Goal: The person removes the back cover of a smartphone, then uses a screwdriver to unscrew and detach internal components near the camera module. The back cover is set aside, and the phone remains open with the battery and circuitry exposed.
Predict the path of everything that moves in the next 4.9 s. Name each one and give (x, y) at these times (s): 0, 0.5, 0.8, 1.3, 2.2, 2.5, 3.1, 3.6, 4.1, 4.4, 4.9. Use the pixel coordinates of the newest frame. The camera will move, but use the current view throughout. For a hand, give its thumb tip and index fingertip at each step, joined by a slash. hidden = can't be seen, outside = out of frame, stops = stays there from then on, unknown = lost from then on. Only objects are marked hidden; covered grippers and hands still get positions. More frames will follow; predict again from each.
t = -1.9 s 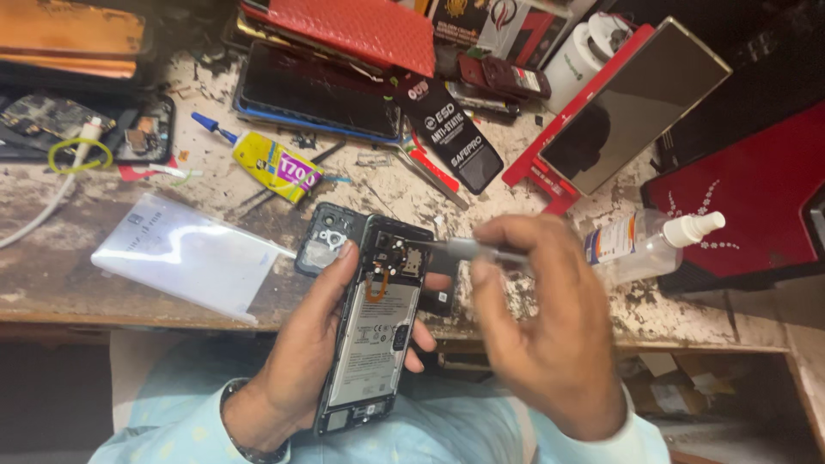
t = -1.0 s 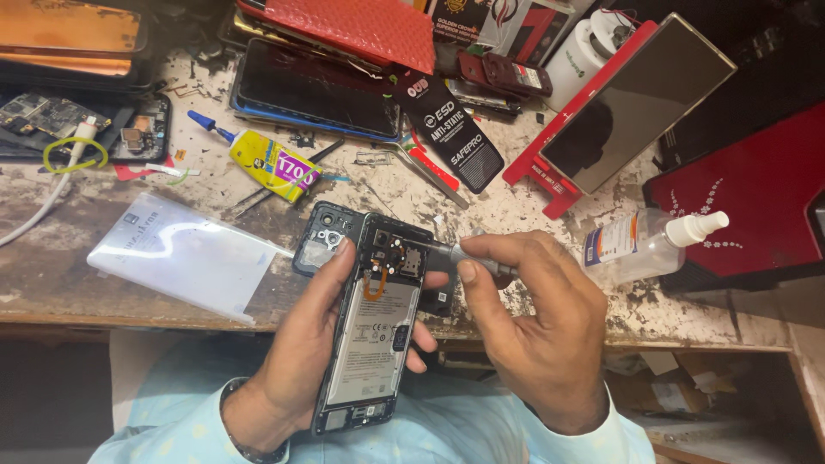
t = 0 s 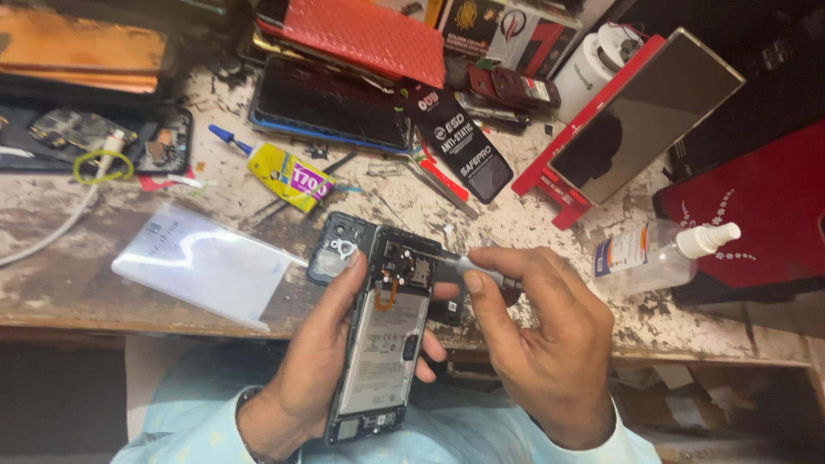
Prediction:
silver precision screwdriver: (477, 271) (481, 264) (483, 263) (510, 268) (495, 274) (498, 269) (499, 263) (499, 265) (502, 270) (502, 270) (510, 273)
left hand: (352, 259)/(440, 282) (355, 255)/(444, 286) (355, 252)/(446, 278) (339, 253)/(424, 268) (351, 263)/(446, 285) (351, 262)/(445, 281) (352, 263)/(445, 281) (354, 260)/(445, 279) (352, 264)/(439, 279) (347, 263)/(433, 273) (348, 264)/(434, 274)
right hand: (475, 277)/(483, 257) (475, 277)/(494, 240) (481, 272)/(492, 244) (496, 278)/(509, 257) (490, 283)/(503, 264) (492, 275)/(506, 241) (502, 261)/(513, 222) (496, 268)/(504, 252) (499, 275)/(503, 259) (497, 272)/(501, 256) (504, 275)/(509, 259)

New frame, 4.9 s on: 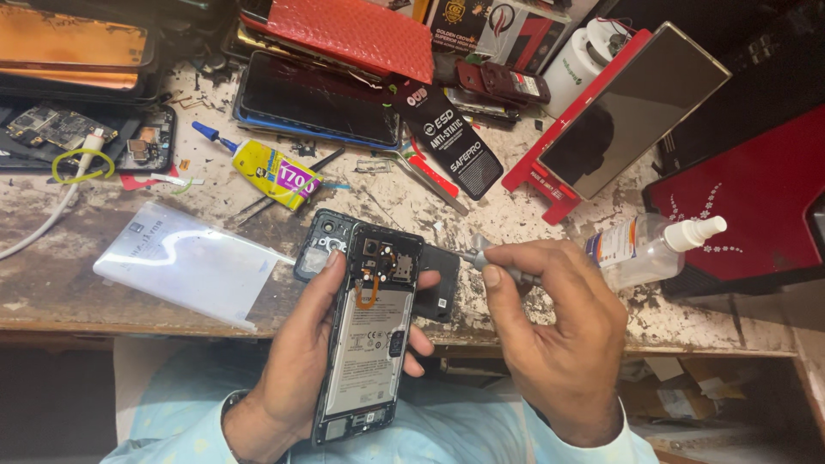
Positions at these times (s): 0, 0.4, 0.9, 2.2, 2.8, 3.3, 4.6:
silver precision screwdriver: (496, 267) (495, 264) (488, 264) (455, 263) (454, 256) (454, 264) (475, 272)
left hand: (334, 259)/(421, 269) (337, 259)/(423, 272) (336, 257)/(425, 271) (347, 263)/(439, 287) (351, 264)/(440, 294) (349, 262)/(440, 285) (349, 259)/(440, 281)
right hand: (490, 269)/(495, 253) (488, 267)/(493, 251) (484, 269)/(489, 253) (443, 266)/(450, 243) (455, 259)/(467, 229) (449, 267)/(465, 235) (473, 289)/(480, 266)

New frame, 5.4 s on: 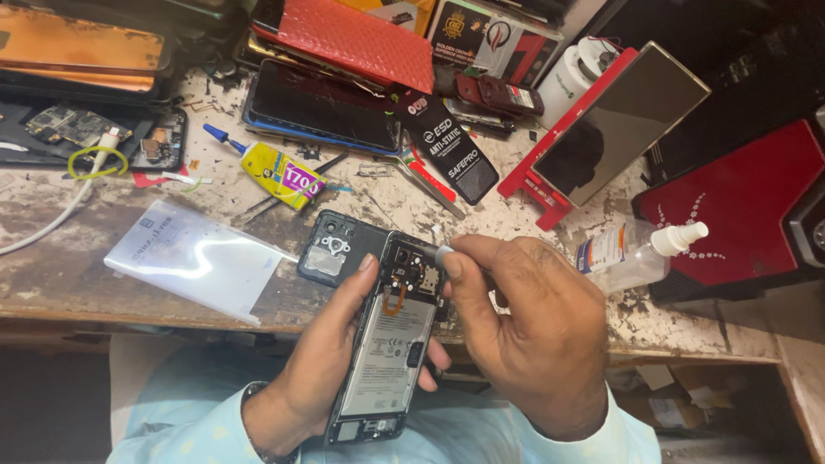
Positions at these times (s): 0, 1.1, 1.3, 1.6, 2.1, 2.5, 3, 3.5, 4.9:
silver precision screwdriver: (458, 263) (453, 265) (455, 264) (470, 263) (473, 258) (473, 259) (489, 267) (481, 269) (504, 286)
left hand: (363, 262)/(447, 293) (367, 262)/(447, 302) (370, 262)/(442, 304) (371, 262)/(446, 293) (368, 262)/(441, 289) (369, 258)/(449, 296) (359, 256)/(445, 290) (361, 259)/(448, 292) (345, 256)/(434, 270)
right hand: (449, 260)/(458, 242) (448, 272)/(454, 249) (450, 276)/(454, 245) (452, 281)/(467, 229) (466, 256)/(492, 207) (461, 276)/(480, 238) (481, 275)/(493, 253) (472, 281)/(486, 255) (491, 285)/(509, 277)

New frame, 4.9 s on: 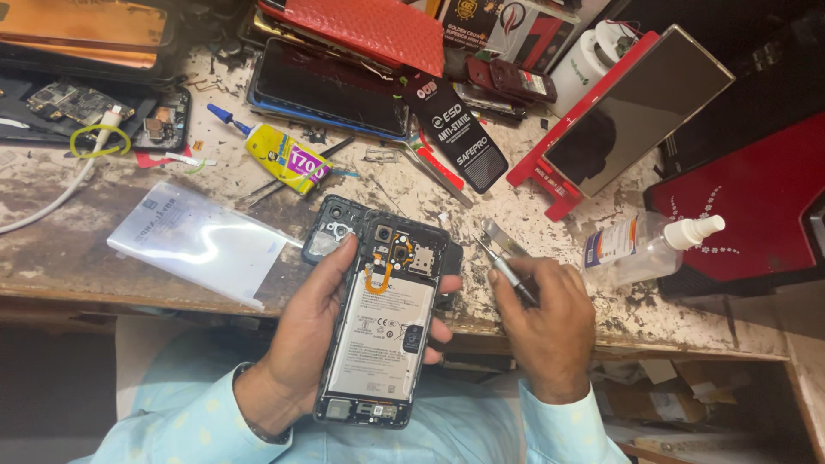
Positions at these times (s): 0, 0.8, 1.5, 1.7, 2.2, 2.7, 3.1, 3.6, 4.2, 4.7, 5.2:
opened smartphone with exposed battery: (382, 321) (393, 325) (393, 324) (391, 324) (391, 326) (394, 327) (397, 327) (398, 332) stops
silver precision screwdriver: (508, 273) (519, 260) stops
left hand: (347, 239)/(437, 255) (368, 243)/(438, 282) (372, 243)/(444, 275) (371, 245)/(443, 275) (371, 247)/(446, 274) (380, 246)/(450, 277) (380, 248)/(456, 278) (373, 249)/(458, 280) (374, 249)/(455, 281) (376, 255)/(448, 275) (372, 254)/(452, 284)
right hand: (494, 272)/(513, 264) (442, 296)/(430, 241) (452, 281)/(451, 247) (453, 279)/(453, 250) (458, 278)/(456, 250) (466, 275)/(471, 241) (475, 284)/(479, 265) (474, 291)/(476, 272) (466, 289)/(464, 273) (456, 295)/(458, 284) (456, 297)/(463, 290)

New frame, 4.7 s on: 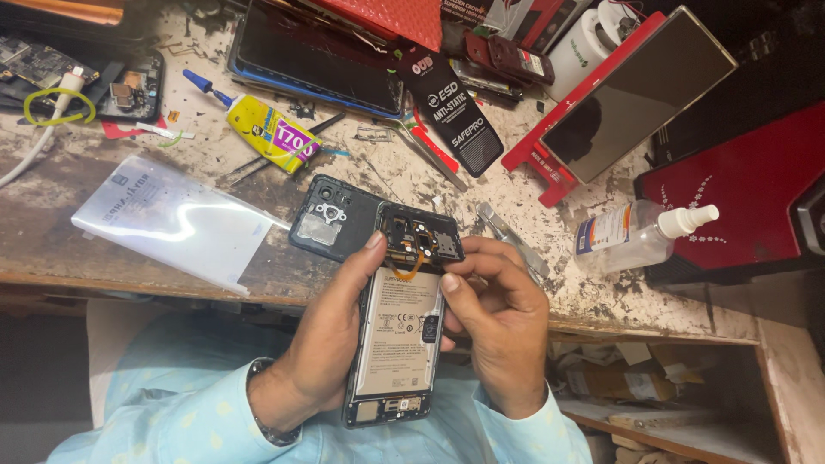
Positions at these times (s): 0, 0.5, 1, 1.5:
right hand: (450, 280)/(452, 270) (450, 283)/(458, 276) (452, 282)/(471, 266) (458, 264)/(476, 227)

